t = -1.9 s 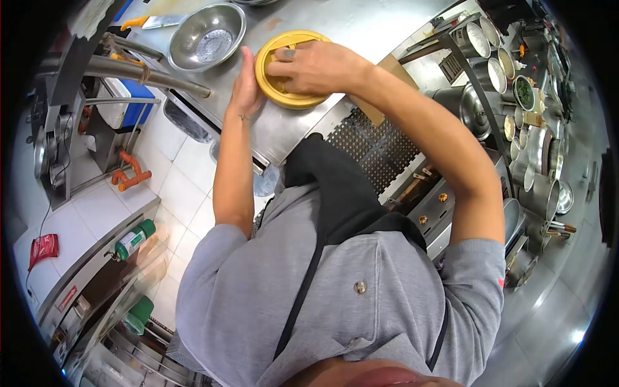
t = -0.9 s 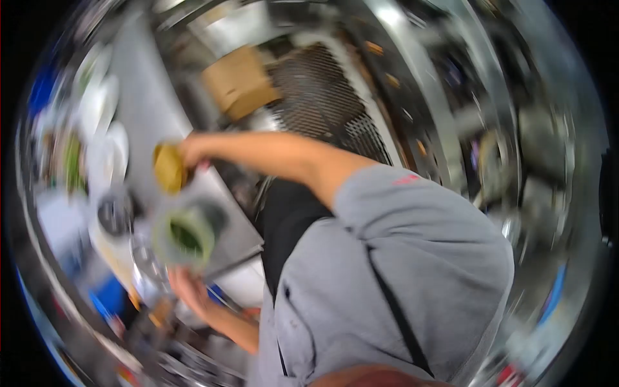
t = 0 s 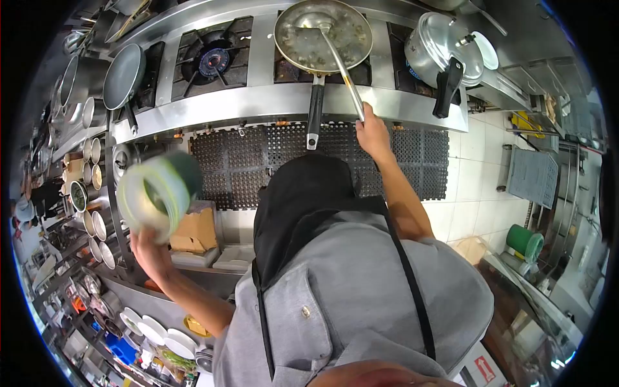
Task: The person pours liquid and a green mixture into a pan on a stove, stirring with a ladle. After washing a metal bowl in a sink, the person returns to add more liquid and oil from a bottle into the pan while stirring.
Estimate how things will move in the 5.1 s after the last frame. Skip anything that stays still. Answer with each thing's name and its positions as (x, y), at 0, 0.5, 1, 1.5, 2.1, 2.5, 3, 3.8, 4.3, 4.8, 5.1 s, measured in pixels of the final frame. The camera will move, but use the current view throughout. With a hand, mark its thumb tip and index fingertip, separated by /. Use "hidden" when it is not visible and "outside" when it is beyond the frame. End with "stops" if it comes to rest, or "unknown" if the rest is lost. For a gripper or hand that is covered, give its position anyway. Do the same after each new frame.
translucent green plastic container: (158, 193) (184, 40) outside outside outside outside outside outside outside (248, 18) (135, 320)
long metal ladle with wooden handle: (345, 75) (381, 75) (426, 74) (426, 65) (425, 55) (421, 56) (411, 65) (419, 67) (406, 70) (395, 73) (374, 97)
left hand: (147, 226)/(141, 209) (156, 70)/(160, 67) outside outside outside unknown
right hand: (358, 123)/(368, 104) (385, 129)/(384, 121) (459, 116)/(432, 105) unknown

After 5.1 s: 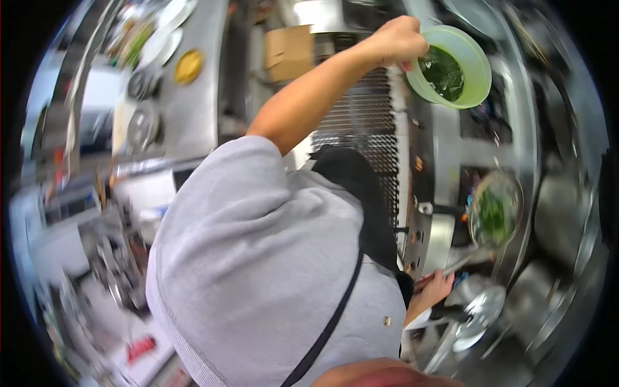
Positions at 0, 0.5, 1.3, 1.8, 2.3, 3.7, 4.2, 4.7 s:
translucent green plastic container: (449, 67) (180, 90) (284, 165) (284, 165) hidden hidden hidden hidden
long metal ladle with wooden handle: (458, 264) (473, 270) (476, 251) (484, 294) (485, 287) (491, 285) (475, 246) (485, 284)
left hand: (421, 50)/(415, 46) (159, 105)/(166, 105) (345, 110)/(343, 108) (448, 223)/(442, 218) (448, 223)/(441, 218) (446, 218)/(440, 212) stops
right hand: (438, 270)/(447, 266) (464, 294)/(464, 277) (452, 265)/(462, 256) (469, 315)/(471, 300) (464, 298)/(477, 288) (473, 303)/(478, 292) (448, 258)/(461, 251) (470, 315)/(470, 296)

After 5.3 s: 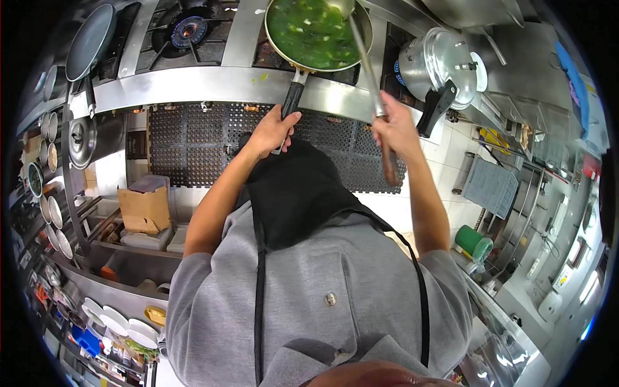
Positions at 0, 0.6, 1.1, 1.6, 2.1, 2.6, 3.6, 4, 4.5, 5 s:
long metal ladle with wooden handle: (368, 73) (390, 99) (383, 73) (373, 98) (410, 83) (360, 91) (389, 62) (355, 57) (380, 76) (395, 48)
right hand: (373, 124)/(371, 92) (425, 150)/(400, 123) (382, 122)/(382, 90) (411, 139)/(383, 118) (420, 141)/(416, 103) (381, 127)/(361, 105) (403, 108)/(406, 74) (391, 113)/(383, 75) (443, 140)/(424, 106) (448, 108)/(434, 73)

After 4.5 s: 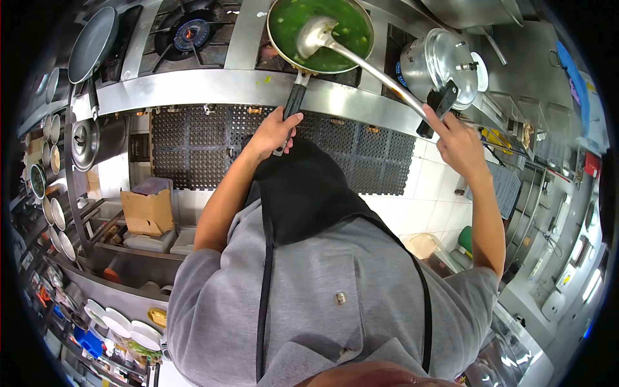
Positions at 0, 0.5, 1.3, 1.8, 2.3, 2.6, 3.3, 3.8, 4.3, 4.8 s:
long metal ladle with wooden handle: (382, 77) (397, 49) (412, 79) (386, 111) (428, 94) (386, 75) (414, 106) (442, 92) (414, 87) (343, 83)
left hand: (302, 116)/(294, 122) (303, 116)/(296, 121) (303, 115)/(295, 120) (304, 115)/(296, 121) (302, 115)/(294, 121) (303, 115)/(295, 121) (303, 115)/(295, 121) (302, 115)/(296, 120) (303, 115)/(295, 121) (238, 134)/(242, 145)
right hand: (445, 140)/(426, 106) (449, 108)/(436, 74) (429, 114)/(430, 95) (407, 144)/(389, 130) (443, 142)/(432, 113) (396, 123)/(401, 95) (431, 159)/(423, 130) (448, 158)/(453, 124) (418, 159)/(428, 125) (354, 140)/(363, 116)

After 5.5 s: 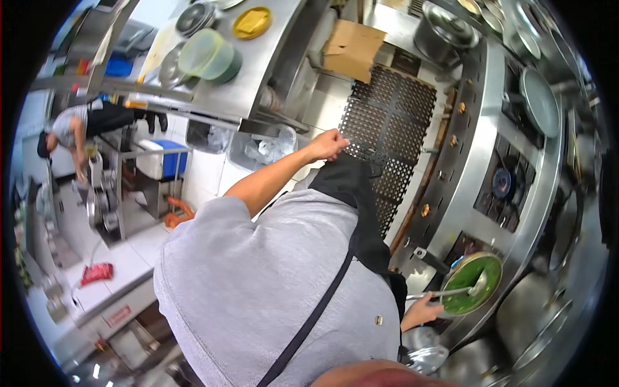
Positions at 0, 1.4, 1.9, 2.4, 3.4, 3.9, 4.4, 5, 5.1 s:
long metal ladle with wooden handle: (440, 293) (453, 295) (445, 296) (457, 269) (442, 298) (446, 290) (439, 292) hidden hidden
small metal pot with white contents: (526, 46) (526, 46) (526, 46) (524, 46) (564, 97) (545, 95) (517, 193) (361, 377) outside
left hand: (348, 141)/(339, 144) (440, 57)/(434, 54) (509, 38)/(503, 38) (517, 39)/(515, 39) (561, 73)/(558, 70) (536, 68)/(537, 68) (524, 164)/(526, 168) (372, 386)/outside outside
right hand: (431, 292)/(443, 304) (421, 300)/(427, 311) (409, 287)/(412, 296) (443, 254)/(437, 261) (412, 277)/(411, 290) (421, 275)/(423, 277) (415, 292)/(418, 283) (281, 334)/(285, 328) (272, 346)/(275, 341)

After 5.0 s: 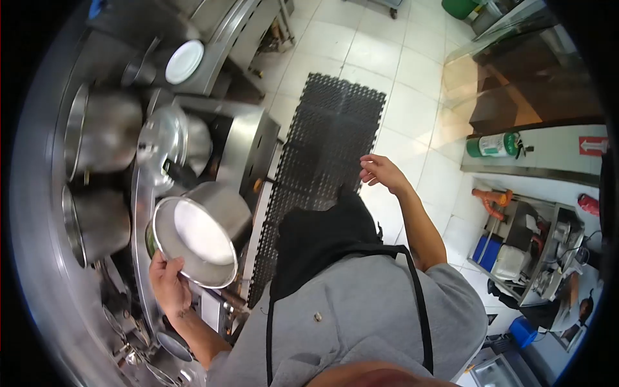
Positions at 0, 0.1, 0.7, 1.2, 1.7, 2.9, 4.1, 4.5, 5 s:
small metal pot with white contents: (200, 237) (218, 180) outside outside outside outside outside outside outside
left hand: (177, 259)/(173, 246) (191, 200)/(189, 182) outside outside outside outside outside outside outside
right hand: (361, 161)/(359, 160) (379, 124)/(376, 124) (401, 20)/(407, 25) outside outside outside outside outside outside

